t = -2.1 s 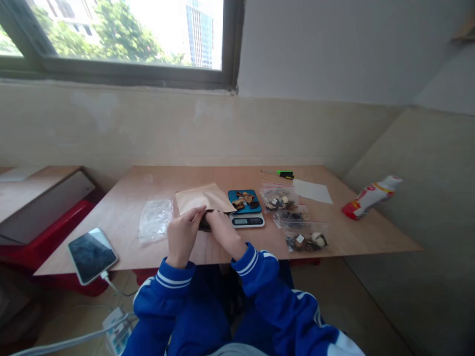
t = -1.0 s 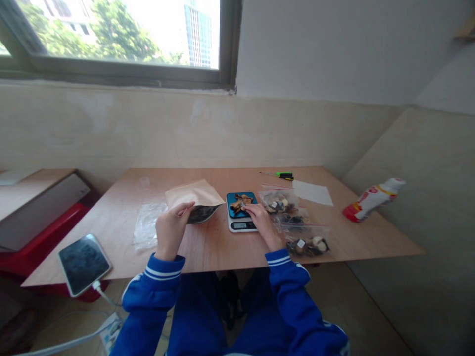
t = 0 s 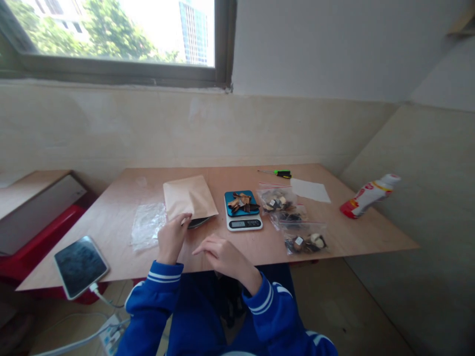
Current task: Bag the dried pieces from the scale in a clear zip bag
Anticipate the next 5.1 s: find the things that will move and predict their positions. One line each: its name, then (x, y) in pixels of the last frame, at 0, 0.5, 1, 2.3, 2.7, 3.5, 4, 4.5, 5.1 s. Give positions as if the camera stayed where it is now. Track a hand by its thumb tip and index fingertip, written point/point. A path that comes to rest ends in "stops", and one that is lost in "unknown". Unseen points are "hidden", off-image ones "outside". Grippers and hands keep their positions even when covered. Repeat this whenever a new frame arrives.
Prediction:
clear zip bag: (148, 223) (148, 223) (153, 204) (210, 195) (213, 196) (212, 199) (209, 200) (209, 203) (213, 205)
bunch of dried brown pieces: (242, 203) (242, 203) (242, 203) (242, 203) (239, 198) (226, 192) (208, 195) (207, 197) (214, 199)
left hand: (189, 218)/(191, 216) (168, 232)/(165, 229) (166, 223)/(163, 225) (211, 211)/(208, 217) (211, 207)/(208, 215) (225, 209)/(224, 214) (210, 207)/(210, 214) (197, 208)/(198, 215) (201, 207)/(202, 214)
right hand: (206, 251)/(191, 256) (227, 248)/(214, 251) (213, 234)/(206, 226) (243, 208)/(242, 194) (245, 203)/(241, 200) (221, 198)/(218, 199) (215, 185)/(208, 180) (230, 205)/(229, 197) (239, 196)/(237, 195)

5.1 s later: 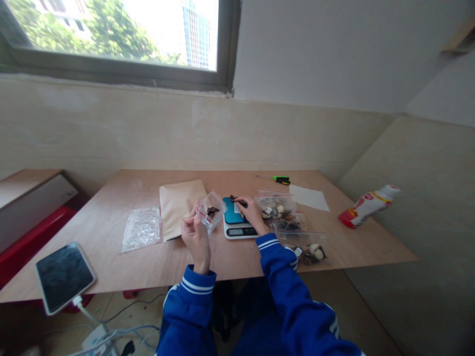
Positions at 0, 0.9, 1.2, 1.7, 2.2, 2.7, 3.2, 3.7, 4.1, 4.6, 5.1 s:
clear zip bag: (210, 213) (211, 214) (211, 214) (210, 215) (213, 216) (212, 219) (229, 223) (228, 230) (232, 230) (232, 230) (227, 231)
bunch of dried brown pieces: (212, 212) (215, 214) (215, 214) (216, 212) (219, 212) (215, 218) (233, 229) (232, 237) (235, 237) (235, 238) (228, 236)
left hand: (197, 215)/(198, 222) (196, 215)/(196, 223) (195, 214)/(196, 222) (195, 213)/(198, 217) (196, 211)/(201, 209) (199, 212)/(209, 206) (206, 220)/(209, 218) (197, 218)/(199, 218) (199, 215)/(202, 216) (201, 214)/(204, 216) (199, 217)/(199, 217)
right hand: (237, 203)/(235, 201) (237, 210)/(237, 206) (241, 208)/(237, 202) (232, 199)/(229, 194) (228, 189)/(223, 181) (230, 210)/(224, 208) (255, 200)/(245, 204) (261, 210)/(249, 219) (268, 213)/(252, 220) (264, 214)/(253, 222) (247, 223)/(243, 222)

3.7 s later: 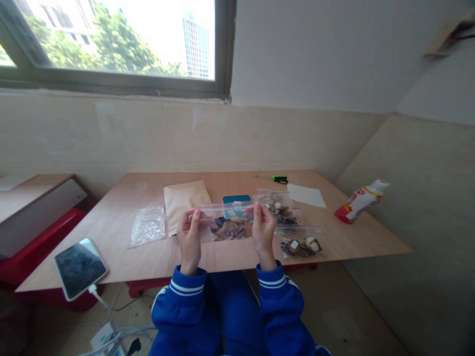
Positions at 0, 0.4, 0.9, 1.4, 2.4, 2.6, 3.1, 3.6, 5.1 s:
clear zip bag: (228, 222) (231, 222) (231, 222) (227, 223) (221, 230) (220, 228) (219, 226) (215, 225) (213, 224)
bunch of dried brown pieces: (231, 228) (234, 229) (234, 229) (227, 228) (223, 234) (220, 232) (221, 231) (216, 228) (214, 227)
left hand: (199, 211)/(201, 212) (201, 208)/(204, 210) (203, 208)/(205, 211) (201, 210)/(201, 211) (214, 218)/(214, 223) (217, 220)/(217, 224) (207, 216)/(207, 216) (200, 215)/(201, 217) (207, 216)/(206, 218)
right hand: (257, 204)/(246, 212) (263, 206)/(249, 213) (260, 208)/(251, 215) (245, 216)/(241, 215) (219, 217)/(218, 220) (222, 214)/(219, 223) (223, 214)/(223, 222) (223, 219)/(223, 224) (223, 220)/(222, 221)

